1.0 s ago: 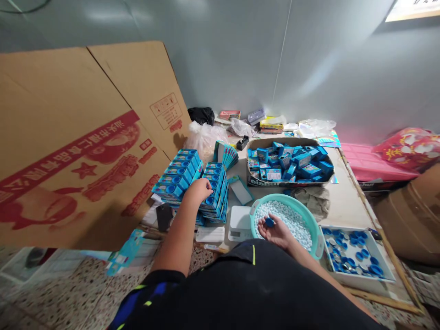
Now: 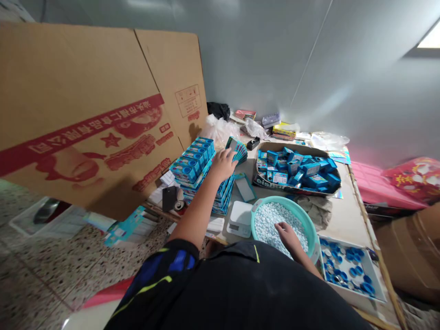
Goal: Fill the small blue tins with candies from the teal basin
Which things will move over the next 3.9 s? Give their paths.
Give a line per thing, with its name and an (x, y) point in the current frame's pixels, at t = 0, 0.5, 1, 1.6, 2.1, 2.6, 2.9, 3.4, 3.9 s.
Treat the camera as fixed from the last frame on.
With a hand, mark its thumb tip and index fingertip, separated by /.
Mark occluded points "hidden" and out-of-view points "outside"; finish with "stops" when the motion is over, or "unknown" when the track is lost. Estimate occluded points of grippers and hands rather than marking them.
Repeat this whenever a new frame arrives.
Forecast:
empty teal cardboard display tray: (244, 188) (244, 188) (246, 177) (249, 167) (288, 195) (284, 196) (276, 194) (226, 162) (220, 164)
left hand: (236, 165)/(237, 158) (235, 163)/(232, 151) (257, 187)/(257, 185) (252, 176)/(253, 175) unknown
right hand: (275, 224)/(278, 228) (279, 234)/(279, 236) (299, 243)/(298, 244) (329, 256)/(331, 257) (364, 199)/(334, 197) (267, 214)/(271, 214) (259, 225)/(258, 224) (211, 183)/(212, 184) (204, 187)/(206, 182)

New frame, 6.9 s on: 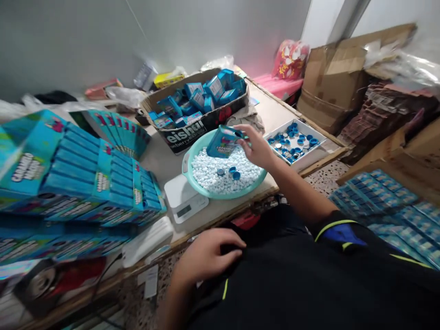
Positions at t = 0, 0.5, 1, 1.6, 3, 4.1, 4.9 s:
small blue candy tin: (224, 142) (204, 149) (202, 146) (200, 149) (198, 144) (208, 141) (215, 151)
few round blue caps: (233, 173) (218, 168) (225, 162) (234, 154) hidden hidden hidden
handful of white candies: hidden hidden hidden hidden hidden (229, 155) (220, 133)
left hand: (243, 245)/(245, 241) (213, 146)/(205, 144) (208, 144)/(198, 138) (205, 144)/(196, 141) (207, 143)/(195, 138) (216, 145)/(205, 138) (219, 157)/(216, 144)
right hand: (241, 141)/(233, 129) (219, 176)/(216, 165) (217, 179)/(219, 172) (220, 160)/(229, 162) (236, 164)/(233, 151) (225, 162)/(222, 158) (213, 121)/(219, 118)

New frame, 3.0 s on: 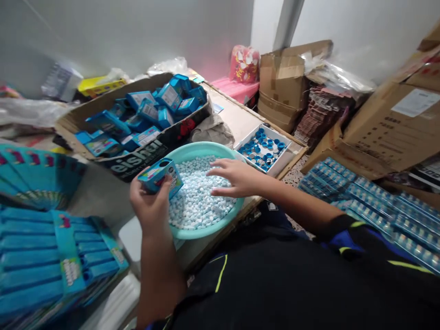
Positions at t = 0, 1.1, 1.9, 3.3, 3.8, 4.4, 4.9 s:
small blue candy tin: (161, 178) (174, 169) (185, 180) stops
handful of white candies: hidden (204, 180) (188, 161) (193, 157) stops
left hand: (174, 175)/(156, 171) (186, 173)/(170, 166) (192, 186)/(185, 171) stops
right hand: (214, 193)/(208, 177) (200, 190)/(196, 185) (176, 150)/(183, 143) (186, 147)/(190, 144) stops

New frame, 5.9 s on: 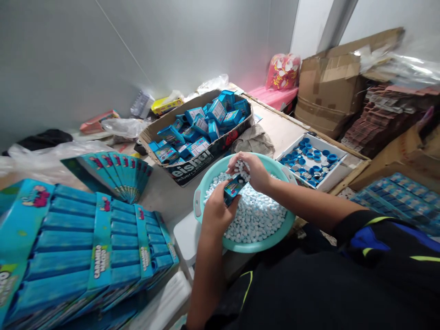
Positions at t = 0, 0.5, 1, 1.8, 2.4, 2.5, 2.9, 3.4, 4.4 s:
small blue candy tin: (234, 188) (231, 188) (227, 187) (216, 185) (221, 188) (222, 188) (205, 185) (208, 186) (221, 186)
left hand: (238, 195)/(232, 180) (238, 193)/(230, 179) (236, 192)/(227, 181) (225, 187)/(212, 176) (229, 190)/(218, 178) (229, 190)/(219, 178) (216, 187)/(202, 179) (217, 185)/(203, 179) (232, 191)/(221, 177)
right hand: (237, 152)/(232, 166) (234, 156)/(230, 167) (232, 168)/(223, 176) (228, 168)/(222, 163) (222, 177)/(218, 172) (222, 176)/(219, 172) (226, 174)/(223, 178) (244, 234)/(235, 205) (221, 155)/(225, 156)

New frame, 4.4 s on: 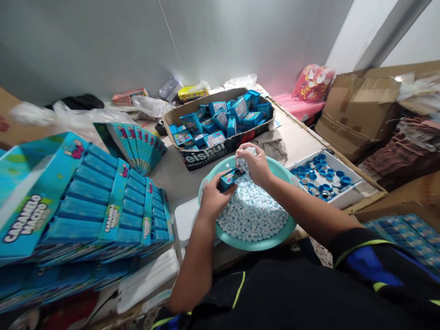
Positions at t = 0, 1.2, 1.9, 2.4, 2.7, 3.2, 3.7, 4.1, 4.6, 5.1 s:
small blue candy tin: (229, 179) (235, 179) (224, 181) (221, 179) (224, 180) (225, 181) (228, 180) (227, 178) (220, 175) (182, 214)
left hand: (238, 186)/(231, 170) (242, 186)/(238, 169) (237, 184)/(232, 173) (233, 180)/(224, 168) (234, 182)/(227, 168) (235, 184)/(229, 169) (235, 183)/(229, 169) (235, 182)/(229, 169) (228, 180)/(216, 167) (190, 212)/(172, 209)
right hand: (237, 149)/(240, 151) (238, 156)/(237, 162) (230, 182)/(221, 174) (238, 157)/(229, 153) (228, 175)/(226, 167) (230, 175)/(229, 172) (240, 171)/(236, 169) (233, 166)/(236, 170) (243, 169)/(236, 169) (240, 200)/(238, 194)

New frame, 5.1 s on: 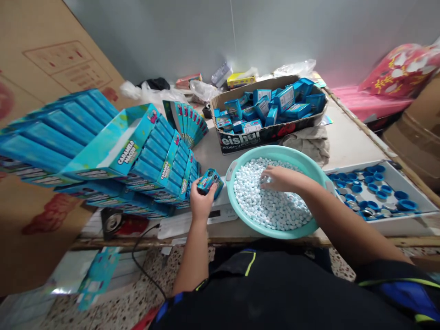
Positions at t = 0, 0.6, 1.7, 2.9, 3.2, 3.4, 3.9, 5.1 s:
small blue candy tin: (210, 183) (212, 184) (212, 184) (262, 167) (261, 168) (265, 169) (259, 165) (244, 159)
left hand: (216, 183)/(203, 177) (185, 190)/(176, 180) (217, 191)/(194, 172) (268, 174)/(265, 161) (268, 177)/(265, 162) (270, 180)/(268, 162) (264, 173)/(259, 157) (250, 161)/(240, 151)
right hand: (262, 187)/(261, 181) (268, 189)/(266, 186) (268, 179)/(266, 182) (282, 138)/(281, 147) (279, 144)/(277, 149) (279, 145)/(276, 155) (281, 141)/(274, 153) (262, 184)/(262, 180)

